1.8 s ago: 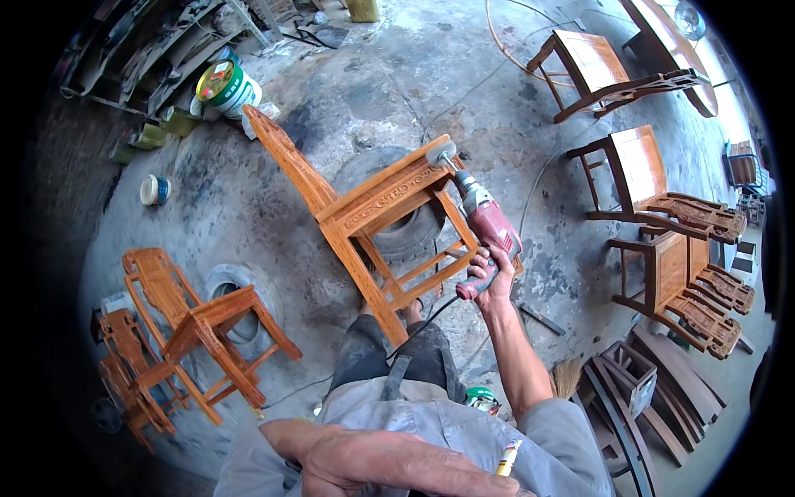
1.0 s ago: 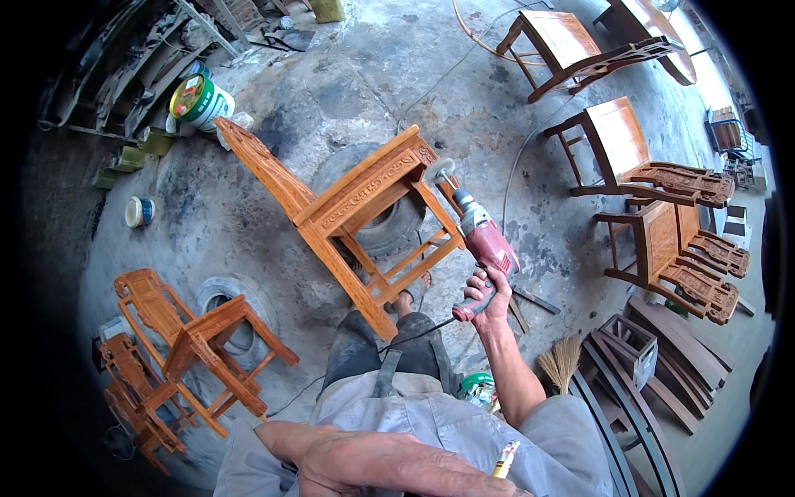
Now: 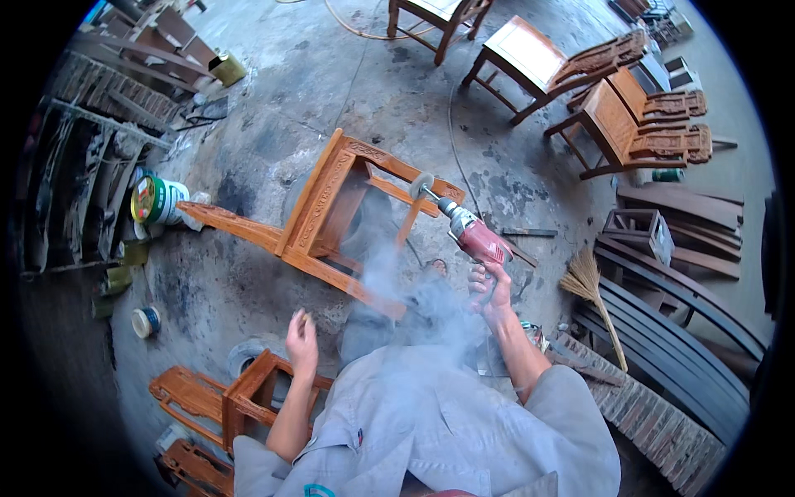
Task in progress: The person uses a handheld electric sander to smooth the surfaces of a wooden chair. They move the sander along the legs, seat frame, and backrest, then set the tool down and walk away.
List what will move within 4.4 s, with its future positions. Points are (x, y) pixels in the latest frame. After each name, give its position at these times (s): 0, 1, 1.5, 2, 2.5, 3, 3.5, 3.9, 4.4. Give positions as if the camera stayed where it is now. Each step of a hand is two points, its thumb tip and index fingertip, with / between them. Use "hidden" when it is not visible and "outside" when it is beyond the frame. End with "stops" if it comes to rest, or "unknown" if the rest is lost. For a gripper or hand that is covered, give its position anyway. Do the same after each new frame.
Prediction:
red electric drill sander: (477, 237) (521, 232) (515, 222) (520, 181) (509, 152) (499, 136) (443, 115) (419, 103) (402, 106)
left hand: (310, 322)/(303, 312) (387, 406)/(380, 404) (408, 389)/(402, 386) (419, 360)/(414, 357) (430, 352)/(426, 351) (492, 343)/(487, 344) (509, 341)/(506, 341) (525, 336)/(521, 336) (515, 334)/(510, 335)
right hand: (489, 262)/(484, 266) (533, 251)/(530, 255) (535, 241)/(531, 244) (546, 193)/(541, 196) (537, 148)/(535, 153) (521, 127)/(520, 132) (466, 107)/(466, 114) (439, 96)/(441, 101) (424, 100)/(423, 106)

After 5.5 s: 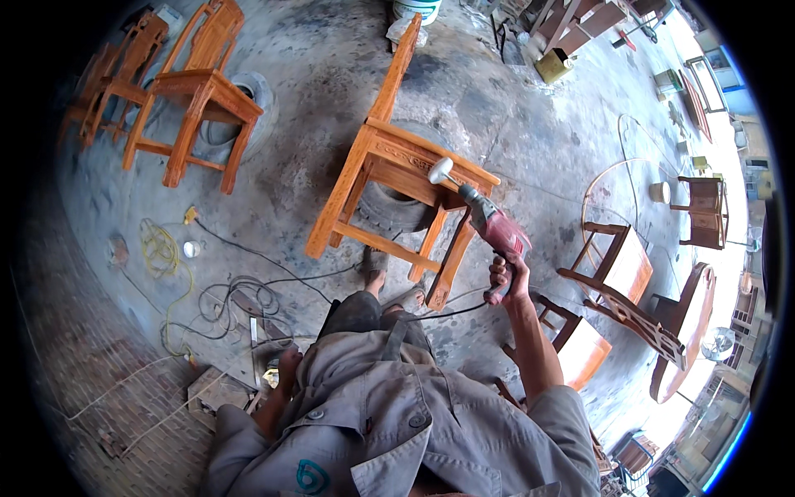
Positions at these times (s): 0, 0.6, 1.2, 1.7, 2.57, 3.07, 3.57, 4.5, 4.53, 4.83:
red electric drill sander: (497, 229) (458, 201) (442, 200) (416, 220) (424, 235) (443, 250) (467, 257) (467, 259) (462, 261) (452, 256)
left hand: (303, 355)/(298, 357) (306, 359)/(301, 362) (310, 359)/(306, 355) (301, 349)/(296, 349) (285, 339)/(282, 340) (282, 324)/(280, 321) (284, 314)/(283, 312) (267, 305)/(266, 302) (266, 303)/(265, 299) (267, 290)/(265, 285)
right hand: (511, 256)/(505, 254) (469, 223)/(461, 224) (454, 220)/(446, 219) (414, 244)/(409, 247) (418, 261)/(411, 264) (433, 275)/(428, 278) (459, 281)/(454, 285) (453, 280)/(446, 280) (448, 280)/(441, 280) (439, 275)/(433, 275)

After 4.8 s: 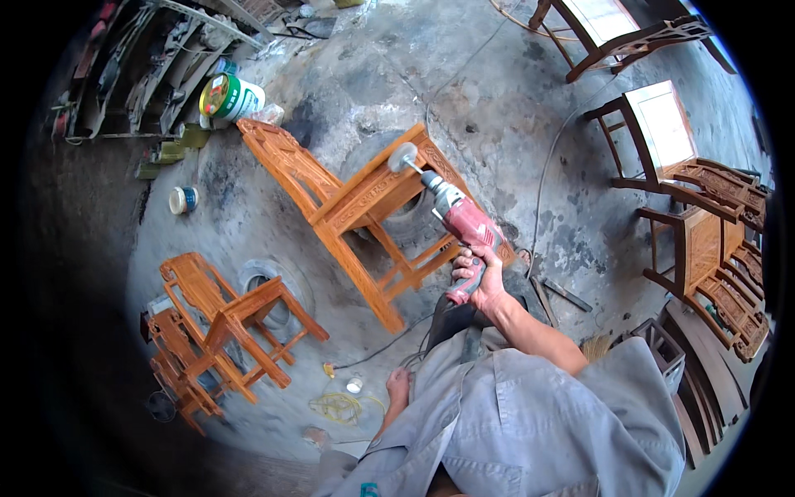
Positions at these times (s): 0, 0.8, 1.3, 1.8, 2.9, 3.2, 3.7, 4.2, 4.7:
red electric drill sander: (466, 220) (602, 275) (592, 275) (592, 279) (586, 316) (592, 313) (598, 314) (597, 272) (627, 265)
cigarette in a yellow holder: hidden hidden hidden (541, 284) (413, 324) (402, 337) (399, 338) (653, 478) (660, 477)
left hand: (407, 370)/(404, 367) (409, 357)/(404, 353) (422, 338)/(414, 330) (548, 305)/(543, 280) (421, 317)/(417, 311) (410, 330)/(405, 325) (400, 336)/(392, 327) unknown
right hand: (475, 245)/(472, 250) (600, 282)/(589, 270) (599, 280)/(588, 270) (602, 283)/(598, 275) (598, 321)/(594, 321) (601, 319)/(592, 311) (608, 318)/(603, 314) (610, 295)/(601, 298) (627, 314)/(623, 295)

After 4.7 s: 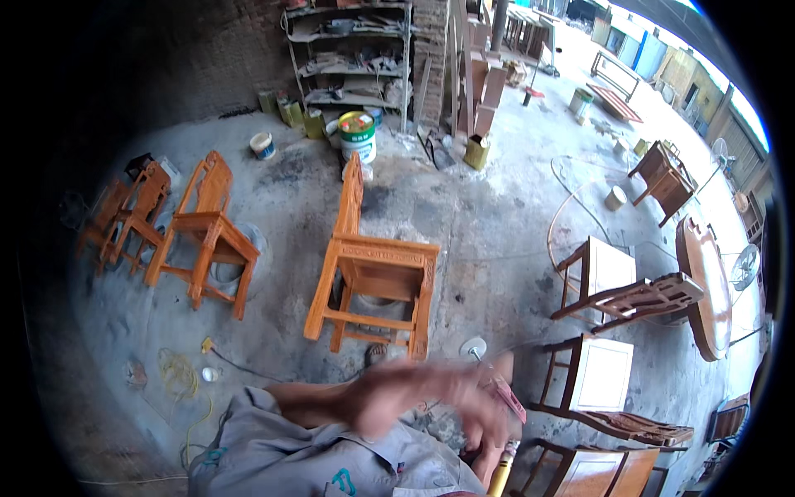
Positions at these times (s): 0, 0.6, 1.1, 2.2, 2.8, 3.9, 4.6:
red electric drill sander: (503, 398) (450, 405) (452, 427) (450, 405) (441, 415) (423, 485) (451, 485)
cigarette in a yellow holder: (503, 470) (503, 470) (503, 470) (503, 470) (503, 470) (512, 385) (453, 357)
left hand: (415, 391)/(497, 355) (476, 376)/(476, 382) (489, 423)/(493, 404) (485, 357)/(480, 370) (452, 378)/(443, 395) (510, 395)/(516, 386) (453, 370)/(460, 356)
right hand: (485, 434)/(488, 425) (459, 437)/(481, 409) (510, 394)/(512, 397) (433, 427)/(462, 395) (408, 438)/(445, 425) (420, 493)/(418, 485) (445, 495)/(444, 488)

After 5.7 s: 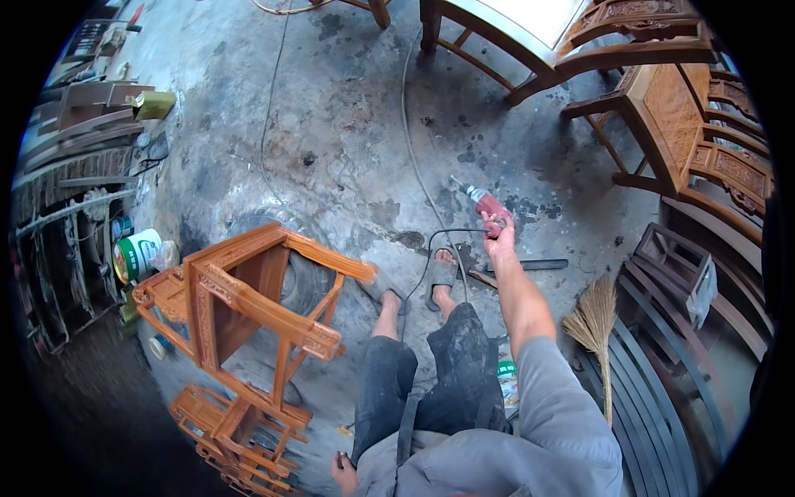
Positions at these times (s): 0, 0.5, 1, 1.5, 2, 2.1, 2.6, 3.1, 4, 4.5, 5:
cigarette in a yellow holder: hidden hidden (313, 373) (264, 287) (246, 291) (245, 291) (202, 203) hidden hidden hidden hidden
left hand: (341, 456)/(336, 451) (327, 455)/(321, 451) (322, 384)/(308, 371) (280, 292)/(267, 277) (253, 296)/(245, 287) (253, 292)/(244, 284) (202, 204)/(196, 204) (227, 132)/(227, 139) (136, 47)/(138, 50) (137, 39)/(139, 43) (119, 10)/(120, 11)
right hand: (507, 212)/(492, 211) (506, 231)/(502, 230) (494, 359)/(492, 350) (529, 267)/(523, 257) (477, 140)/(474, 143) (462, 124)/(463, 129) (411, 59)/(411, 65) outside outside outside outside

